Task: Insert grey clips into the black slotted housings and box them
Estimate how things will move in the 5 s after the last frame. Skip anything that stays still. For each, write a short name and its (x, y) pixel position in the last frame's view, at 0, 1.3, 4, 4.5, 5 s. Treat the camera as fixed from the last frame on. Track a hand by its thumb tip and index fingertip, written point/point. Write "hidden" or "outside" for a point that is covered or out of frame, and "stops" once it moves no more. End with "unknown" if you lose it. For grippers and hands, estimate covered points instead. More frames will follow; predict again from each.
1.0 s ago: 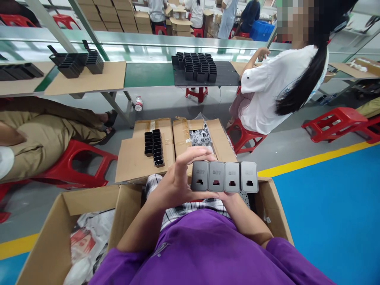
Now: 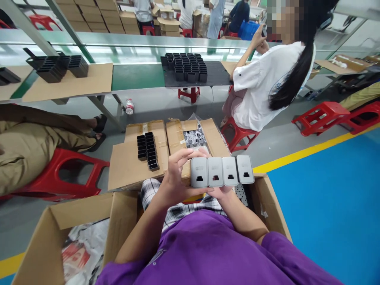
row of four black plastic housings: (222, 171) (215, 175) hidden (187, 174) (165, 166)
left hand: (213, 195)/(194, 153) (201, 190)/(189, 154) unknown
right hand: (224, 171)/(197, 152) (210, 157)/(194, 150) unknown

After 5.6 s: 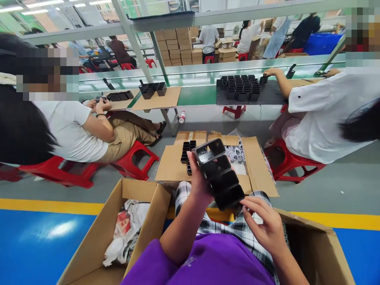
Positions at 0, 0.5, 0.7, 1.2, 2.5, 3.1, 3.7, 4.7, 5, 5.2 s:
row of four black plastic housings: (218, 174) (232, 157) (234, 157) (232, 160) (231, 155) (228, 155) (225, 155) (220, 160) stops
left hand: (188, 150)/(223, 154) (201, 138)/(234, 137) (203, 138)/(237, 136) (204, 136)/(236, 145) (206, 139)/(237, 136) (204, 139)/(234, 138) (203, 140)/(233, 140) (209, 139)/(229, 129) stops
right hand: (247, 210)/(239, 203) (256, 203)/(253, 193) (257, 201)/(260, 185) (257, 197)/(256, 179) (255, 195)/(250, 175) (251, 195)/(257, 172) (249, 198)/(257, 176) (249, 204)/(255, 188) stops

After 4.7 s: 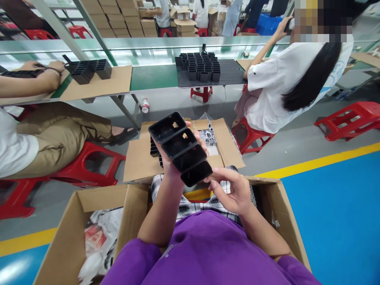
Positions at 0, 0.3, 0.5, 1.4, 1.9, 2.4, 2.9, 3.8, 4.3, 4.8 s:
row of four black plastic housings: (180, 149) (185, 150) (183, 149) (181, 142) (175, 148) (174, 150) (187, 148) (191, 150) (195, 153) (194, 154)
left hand: (164, 128)/(185, 114) (164, 131)/(187, 117) (164, 130)/(187, 116) (155, 132)/(183, 126) (165, 131)/(175, 118) (170, 132)/(178, 121) (161, 132)/(187, 122) (160, 134)/(194, 133) (167, 139)/(198, 140) (165, 139)/(197, 138)
right hand: (213, 185)/(213, 169) (214, 182)/(213, 166) (215, 183)/(214, 168) (214, 180)/(213, 167) (216, 179)/(211, 169) (217, 180)/(211, 168) (218, 179)/(215, 165) (220, 176)/(219, 161) (219, 169)/(213, 158) (215, 170)/(209, 159)

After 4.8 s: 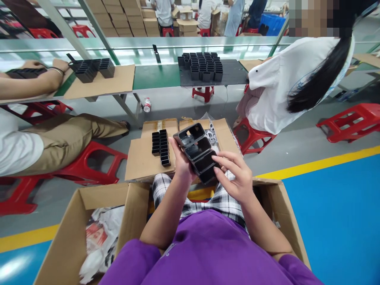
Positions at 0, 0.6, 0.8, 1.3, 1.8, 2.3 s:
row of four black plastic housings: (197, 153) (196, 155) (196, 154) (200, 156) (199, 161) (196, 161)
left hand: (168, 138)/(200, 137) (168, 137)/(196, 136) (170, 137)/(198, 137) (173, 138)/(199, 137) (181, 144)/(203, 147) (179, 144)/(197, 142)
right hand: (218, 169)/(212, 158) (214, 168)/(204, 151) (214, 168)/(204, 151) (210, 169)/(203, 148) (208, 170)/(200, 152) (209, 171)/(201, 151)

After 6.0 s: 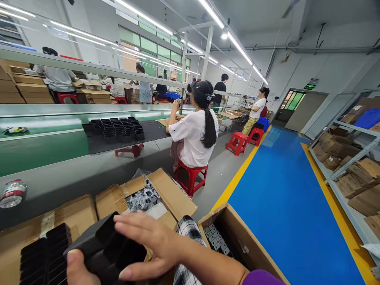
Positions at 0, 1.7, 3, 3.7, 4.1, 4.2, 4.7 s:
row of four black plastic housings: (107, 250) (159, 269) outside outside outside outside outside
right hand: (115, 284)/(116, 227) outside/(157, 241) outside/(126, 264) outside/(126, 268) outside/(138, 256) outside/(137, 259) outside/(118, 281)

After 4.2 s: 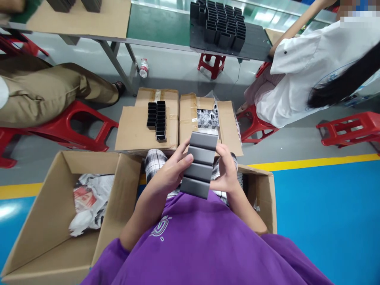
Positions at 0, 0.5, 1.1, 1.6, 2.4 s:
row of four black plastic housings: (199, 164) (190, 161) (190, 161) (185, 171) (196, 185)
left hand: (191, 152)/(198, 139) (181, 144)/(193, 149) (180, 142)/(192, 148) (170, 140)/(184, 138) (195, 170)/(200, 164)
right hand: (197, 181)/(210, 147) (191, 174)/(194, 149) (191, 173)/(193, 149) (184, 188)/(186, 154) (199, 196)/(199, 174)

